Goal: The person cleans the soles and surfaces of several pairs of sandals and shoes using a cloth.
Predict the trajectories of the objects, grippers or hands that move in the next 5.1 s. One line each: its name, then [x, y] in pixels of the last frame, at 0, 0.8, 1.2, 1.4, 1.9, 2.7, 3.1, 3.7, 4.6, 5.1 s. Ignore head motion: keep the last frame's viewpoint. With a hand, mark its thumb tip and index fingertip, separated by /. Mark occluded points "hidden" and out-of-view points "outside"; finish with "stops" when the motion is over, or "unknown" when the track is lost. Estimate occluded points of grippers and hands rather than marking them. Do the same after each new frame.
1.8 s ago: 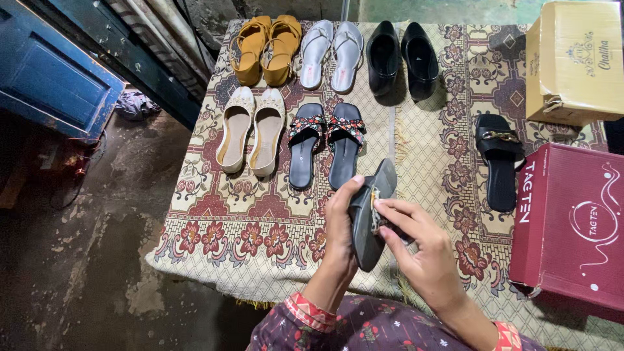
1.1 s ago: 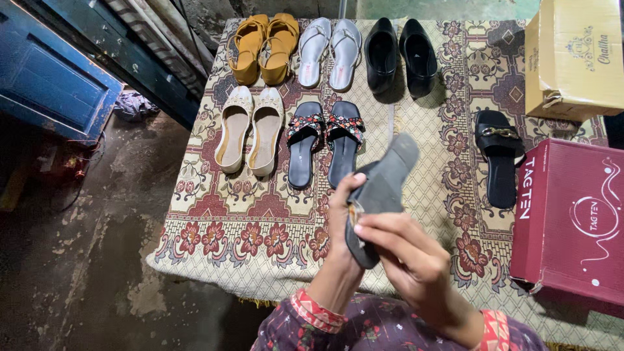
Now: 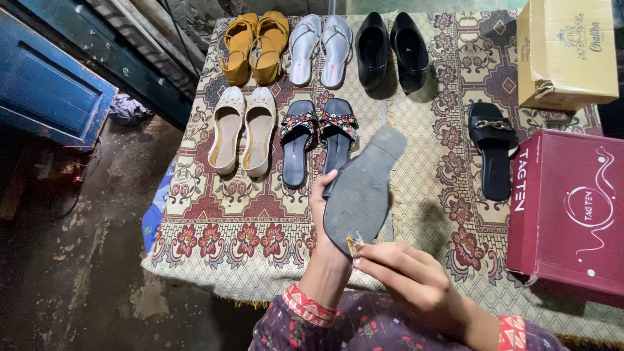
black slide sandal: [363, 193] [386, 201] [387, 220] [387, 220] [405, 236] [414, 248] [410, 252] [407, 250] stops
floral cleaning cloth: [354, 244] [351, 217] [424, 154] [383, 206] [452, 155] [450, 176] [447, 183] [441, 176] [446, 174] [423, 207]
left hand: [329, 173]/[360, 169] [338, 189]/[375, 196] [348, 205]/[392, 195] [342, 203]/[377, 195] [368, 217]/[402, 212] [377, 227]/[411, 223] [376, 229]/[413, 222] [373, 229]/[406, 223] [375, 229]/[411, 225] [370, 232]/[406, 228]
right hand: [376, 277]/[362, 258] [386, 250]/[367, 231] [454, 183]/[427, 166] [395, 250]/[385, 232] [483, 169]/[464, 146] [482, 218]/[453, 182] [469, 206]/[461, 187] [457, 195]/[452, 177] [458, 192]/[453, 178] [434, 232]/[428, 219]

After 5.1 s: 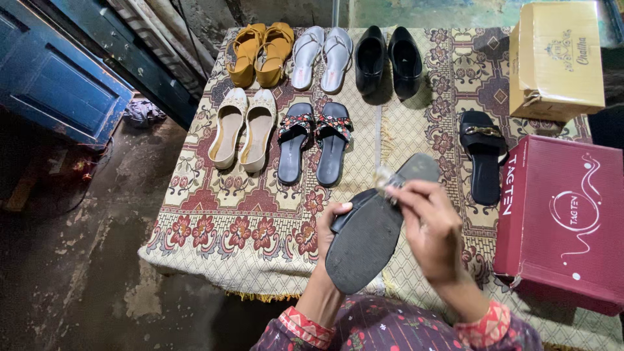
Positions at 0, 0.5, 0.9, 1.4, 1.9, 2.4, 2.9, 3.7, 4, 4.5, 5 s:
black slide sandal: [375, 225] [375, 223] [368, 222] [373, 220] [359, 201] [385, 204] [366, 185] [366, 177] [347, 172] [340, 175] [335, 174]
floral cleaning cloth: [389, 179] [408, 148] [382, 184] [389, 171] [364, 233] [341, 205] [356, 203] [326, 191] [385, 226] [404, 207] [335, 207]
left hand: [344, 205]/[377, 203] [347, 207]/[382, 206] [337, 204]/[368, 203] [341, 200]/[372, 197] [322, 185]/[349, 181] [350, 187]/[373, 193] [340, 168]/[359, 173] [329, 165]/[348, 171] [316, 156]/[344, 155] [308, 160]/[338, 158] [306, 161]/[330, 156]
right hand: [399, 203]/[392, 189] [425, 153]/[423, 143] [389, 206]/[385, 192] [400, 197]/[392, 180] [383, 268]/[369, 248] [360, 232]/[353, 219] [360, 228]/[356, 216] [340, 217]/[332, 203] [383, 230]/[377, 222] [418, 216]/[408, 191] [341, 222]/[338, 205]

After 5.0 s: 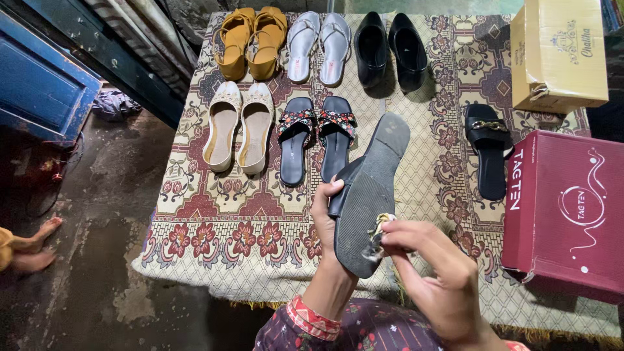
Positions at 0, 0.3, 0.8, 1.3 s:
floral cleaning cloth: [378, 237] [368, 242] [361, 238] [367, 236]
left hand: [336, 181]/[361, 174] [336, 188]/[353, 176] [327, 179]/[360, 179] [323, 185]/[360, 180]
right hand: [386, 254]/[384, 236] [381, 243]/[374, 222] [377, 242]/[363, 224] [385, 242]/[368, 219]

